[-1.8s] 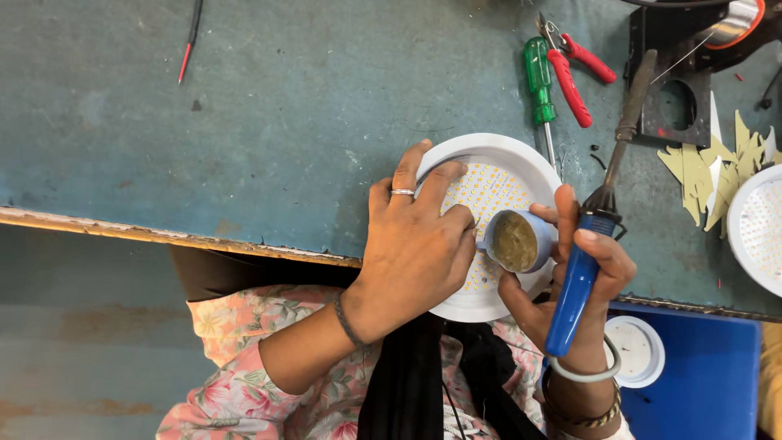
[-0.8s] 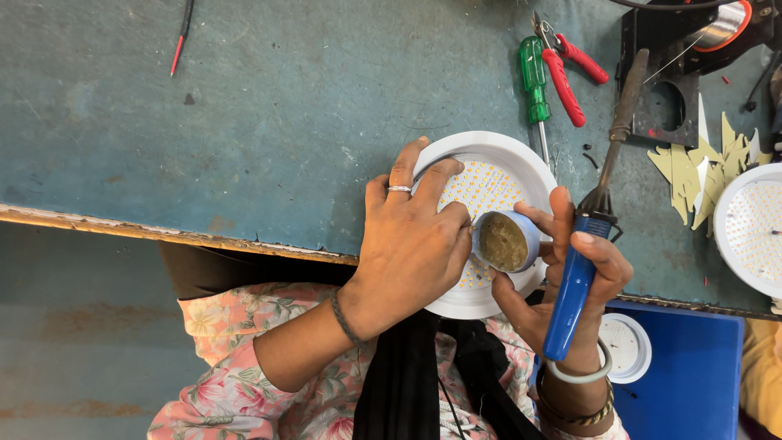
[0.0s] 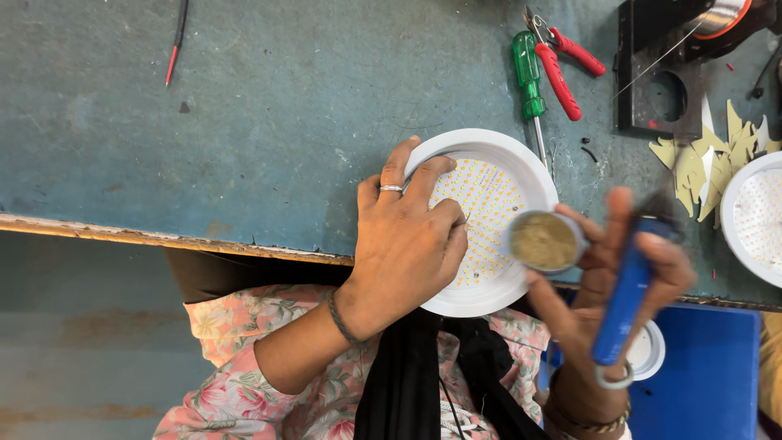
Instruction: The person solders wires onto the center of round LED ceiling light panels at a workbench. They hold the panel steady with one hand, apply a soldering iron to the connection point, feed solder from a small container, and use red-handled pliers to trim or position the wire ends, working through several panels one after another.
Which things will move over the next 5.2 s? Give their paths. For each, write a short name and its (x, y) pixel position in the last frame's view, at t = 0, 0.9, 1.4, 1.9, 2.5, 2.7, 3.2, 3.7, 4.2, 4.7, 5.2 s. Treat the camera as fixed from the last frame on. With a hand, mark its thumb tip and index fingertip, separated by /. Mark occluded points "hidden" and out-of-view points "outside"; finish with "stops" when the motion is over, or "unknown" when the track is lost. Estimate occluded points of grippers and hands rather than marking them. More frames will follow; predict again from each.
blue-handled soldering iron: (651, 232) (696, 286) (593, 308) (562, 283) (557, 285) (570, 281) (560, 275) (583, 279) (546, 176) (565, 184) (529, 167)
small blue cup of flux: (545, 241) (648, 237) stops
round white LED light panel: (469, 222) (455, 224) (451, 223) (449, 223) (448, 225) (449, 225) (448, 223) (448, 225) (456, 228) (433, 193) (443, 192)
left hand: (457, 228)/(450, 222) (435, 226)/(427, 228) (433, 226)/(425, 228) (433, 229)/(425, 227) (430, 227)/(422, 226) (429, 228)/(421, 224) (429, 226)/(421, 224) (428, 227)/(421, 225) (394, 222)/(388, 184) (372, 193)/(359, 121) (440, 142)/(467, 114)
right hand: (530, 276)/(636, 251) (630, 273)/(697, 271) (622, 313)/(655, 300) (572, 276)/(578, 268) (553, 276)/(554, 265) (571, 275)/(577, 266) (556, 268)/(559, 260) (593, 269)/(594, 259) (521, 217)/(532, 184) (524, 223)/(551, 187) (501, 208)/(521, 173)

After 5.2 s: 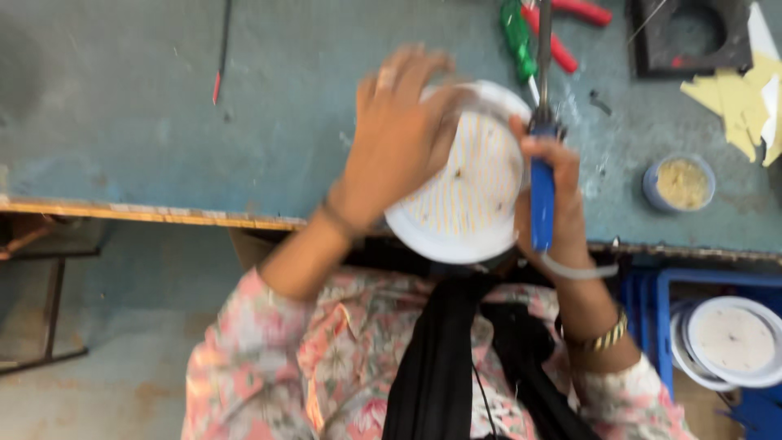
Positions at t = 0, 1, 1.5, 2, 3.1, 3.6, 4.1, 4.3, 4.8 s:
blue-handled soldering iron: (542, 134) (542, 171) (541, 178) (633, 201) (517, 166) outside (773, 189) (767, 188) (614, 158)
small blue cup of flux: (679, 183) (679, 183) (679, 183) (679, 183) (679, 183) (679, 183) (676, 192) (637, 203) (520, 199)
round white LED light panel: (457, 172) (461, 188) (459, 189) (461, 192) (478, 192) (470, 192) (458, 198) (471, 195) (487, 190)
left hand: (447, 124)/(467, 93) (450, 202)/(454, 193) (451, 204)/(448, 199) (444, 208)/(445, 202) (462, 205)/(460, 200) (455, 207)/(458, 203) (454, 209)/(456, 202) (459, 208)/(459, 201) (480, 200)/(474, 188)
right hand: (525, 183)/(530, 140) (519, 215)/(526, 180) (516, 216)/(526, 187) (557, 225)/(611, 212) (493, 200)/(508, 178) (636, 208)/(750, 200) (626, 209)/(747, 186) (595, 236)/(718, 200) (521, 241)/(584, 178)

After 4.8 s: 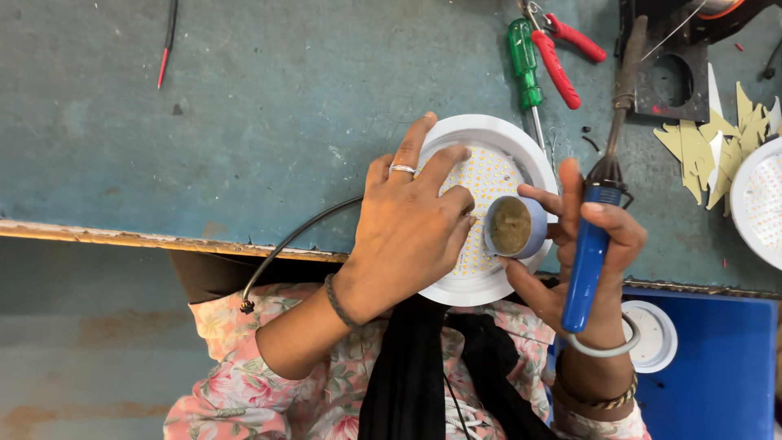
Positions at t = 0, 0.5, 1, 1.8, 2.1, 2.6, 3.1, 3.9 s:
blue-handled soldering iron: (602, 194) (607, 190) (607, 192) (602, 194) (602, 189) (655, 197) (743, 233) (713, 259)
small blue cup of flux: (514, 227) (512, 223) (511, 223) (507, 230) (507, 229) (543, 230) (631, 229) (629, 228)
round white LED light panel: (474, 210) (473, 211) (473, 210) (471, 210) (473, 211) (470, 210) (462, 210) (458, 210)
left hand: (465, 220)/(461, 207) (467, 218)/(459, 203) (469, 218)/(460, 202) (467, 218)/(460, 203) (467, 216)/(460, 202) (468, 217)/(459, 202) (455, 216)/(447, 209) (441, 212)/(434, 208)
right hand: (500, 262)/(578, 213) (502, 258)/(581, 210) (503, 261)/(579, 216) (500, 265)/(588, 215) (501, 266)/(590, 208) (533, 261)/(646, 220) (611, 251)/(731, 248) (613, 245)/(721, 252)

